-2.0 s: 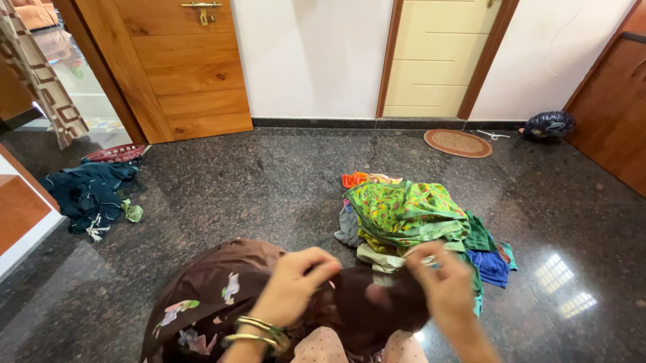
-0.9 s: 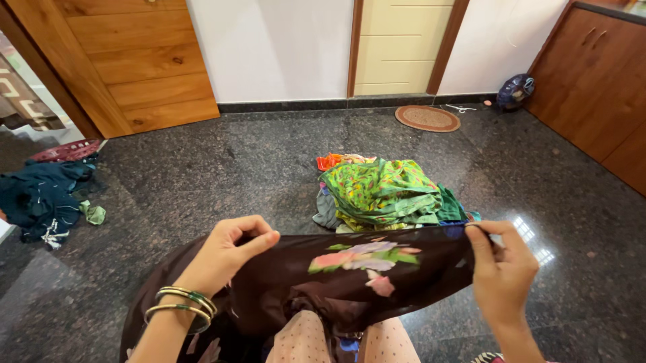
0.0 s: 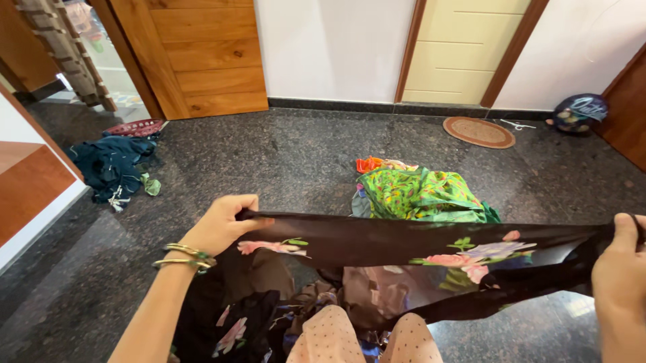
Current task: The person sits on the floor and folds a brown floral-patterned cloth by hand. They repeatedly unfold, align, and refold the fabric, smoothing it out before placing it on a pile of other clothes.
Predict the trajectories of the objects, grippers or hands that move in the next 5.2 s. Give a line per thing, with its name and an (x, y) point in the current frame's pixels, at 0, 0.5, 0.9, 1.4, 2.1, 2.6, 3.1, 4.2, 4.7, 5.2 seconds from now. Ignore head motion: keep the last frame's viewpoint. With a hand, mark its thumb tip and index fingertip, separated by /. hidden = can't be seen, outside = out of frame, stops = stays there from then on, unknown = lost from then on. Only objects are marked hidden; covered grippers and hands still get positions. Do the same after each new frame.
brown floral cloth: (348, 257) (305, 277) (249, 259) (341, 250) (331, 262) (262, 275) (354, 265) (332, 262) (385, 270) (381, 277)
left hand: (263, 221)/(248, 220) (333, 210)/(336, 203) (357, 226)/(352, 213) (237, 228)/(239, 213) (268, 206)/(274, 211) (344, 246)/(343, 238) (200, 239)/(201, 221) (291, 223)/(290, 193) (219, 238)/(218, 224) (255, 237)/(257, 233)
right hand: (620, 220)/(619, 220) (448, 221)/(453, 225) (392, 215)/(392, 211) (536, 183)/(532, 185) (545, 205)/(547, 202) (368, 238)/(364, 244) (537, 212)/(527, 214) (409, 205)/(409, 207) (592, 206)/(583, 210) (603, 211)/(590, 207)

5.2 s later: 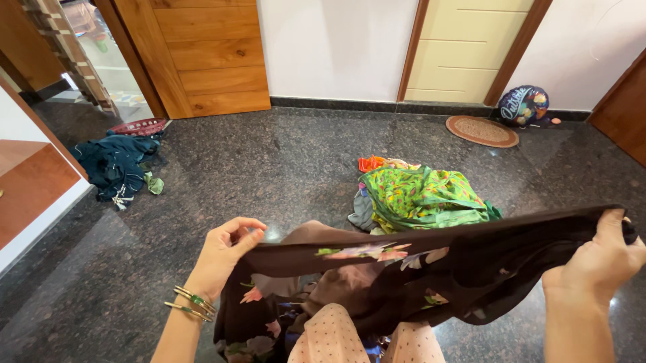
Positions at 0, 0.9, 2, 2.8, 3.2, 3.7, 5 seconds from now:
brown floral cloth: (389, 277) (387, 271) (376, 266) (393, 268) (420, 283) (403, 272) (376, 303)
left hand: (262, 236)/(265, 232) (239, 210)/(244, 221) (299, 219)/(302, 210) (254, 222)/(263, 216) (283, 274)/(278, 273) (264, 239)/(260, 230) (382, 253)/(391, 228)
right hand: (615, 211)/(601, 208) (578, 220)/(559, 229) (447, 225)/(447, 224) (580, 227)/(566, 232) (616, 230)/(609, 237) (577, 222)/(563, 230) (401, 245)/(399, 251)

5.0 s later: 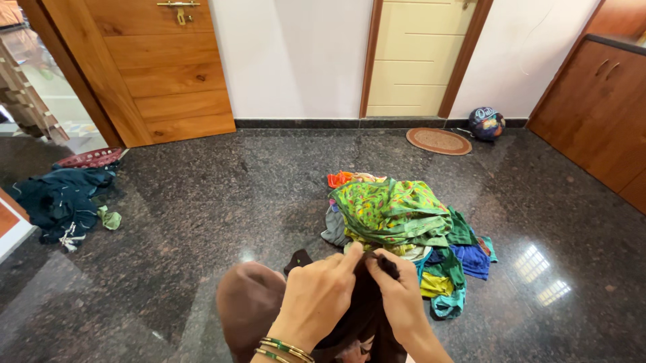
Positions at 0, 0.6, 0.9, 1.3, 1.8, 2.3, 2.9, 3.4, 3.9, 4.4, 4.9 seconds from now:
brown floral cloth: (348, 328) (359, 304) (309, 276) (382, 287) (368, 299) (353, 313) (346, 298) (375, 299) (346, 326) (352, 323) (358, 301)
left hand: (349, 276)/(355, 250) (232, 274)/(235, 273) (164, 155)/(170, 148) (245, 221)/(251, 208) (282, 216)/(282, 217) (343, 257)/(338, 250) (226, 262)/(226, 241) (218, 246)/(222, 243) (338, 251)/(335, 255) (307, 262)/(306, 248) (200, 269)/(199, 248)
right hand: (368, 264)/(366, 271) (450, 276)/(457, 255) (459, 268)/(454, 264) (594, 251)/(589, 250) (486, 237)/(507, 241) (364, 253)/(373, 261) (442, 236)/(439, 240) (563, 244)/(560, 250) (375, 279)/(385, 255) (386, 265)/(380, 268) (488, 247)/(481, 249)

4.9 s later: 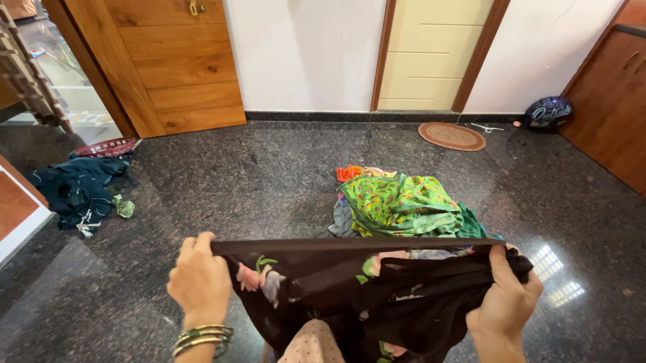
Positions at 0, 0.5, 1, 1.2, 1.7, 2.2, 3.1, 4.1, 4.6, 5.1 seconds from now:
brown floral cloth: (363, 294) (349, 251) (383, 274) (354, 280) (351, 310) (357, 290) (365, 296) (354, 305) (360, 284) (364, 307)
left hand: (209, 256)/(209, 236) (202, 185)/(196, 154) (250, 216)/(252, 227) (312, 234)/(312, 230) (322, 265)/(327, 241) (199, 247)/(197, 234) (211, 251)/(211, 240) (318, 268)/(313, 260) (228, 259)/(227, 245) (354, 255)/(359, 255)
right hand: (498, 246)/(490, 248) (580, 194)/(586, 202) (507, 224)/(534, 241) (413, 257)/(429, 248) (384, 270)/(387, 272) (524, 238)/(525, 244) (530, 243)/(526, 247) (396, 266)/(393, 272) (508, 247)/(499, 255) (408, 284)/(423, 273)

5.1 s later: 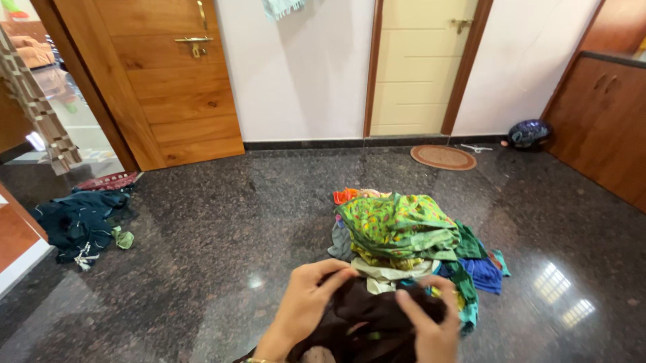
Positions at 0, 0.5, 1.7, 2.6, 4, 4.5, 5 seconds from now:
brown floral cloth: (358, 325) (360, 327) (352, 348) (359, 335) (370, 292) (357, 283) (343, 302)
left hand: (346, 272)/(351, 272) (297, 282)/(306, 273) (336, 311)/(333, 309) (263, 269)/(272, 268) (280, 229)/(287, 234) (293, 234)/(298, 239) (346, 303)/(341, 315)
right hand: (400, 299)/(414, 288) (432, 295)/(431, 292) (391, 306)/(408, 330) (429, 303)/(440, 306) (445, 251)/(454, 250) (422, 215)/(450, 213) (373, 312)/(376, 296)

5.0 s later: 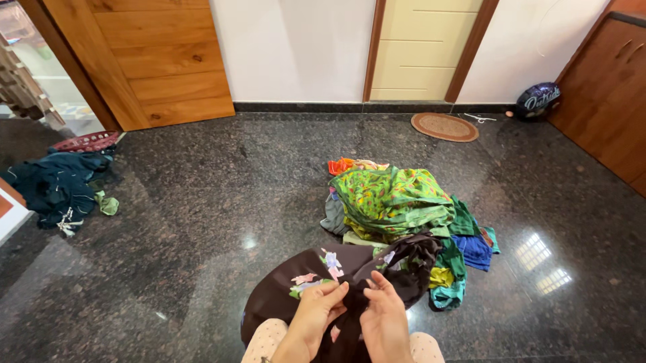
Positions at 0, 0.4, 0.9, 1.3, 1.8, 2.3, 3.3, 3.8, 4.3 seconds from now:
brown floral cloth: (341, 282) (344, 282) (348, 291) (349, 291) (347, 288) (346, 286) (358, 276) (334, 251) (340, 275)
left hand: (344, 282)/(338, 295) (347, 295)/(346, 298) (343, 299)/(344, 297) (341, 302)/(342, 299) (351, 305)/(354, 302) (357, 309)/(357, 299) (315, 212)/(316, 209) (210, 169)/(211, 163) (246, 214)/(248, 212)
right hand: (372, 291)/(376, 274) (371, 302)/(376, 288) (375, 308)/(384, 297) (378, 309)/(384, 306) (362, 307)/(381, 293) (365, 306)/(379, 298) (309, 310)/(314, 295) (234, 243)/(240, 231) (273, 257)/(284, 243)

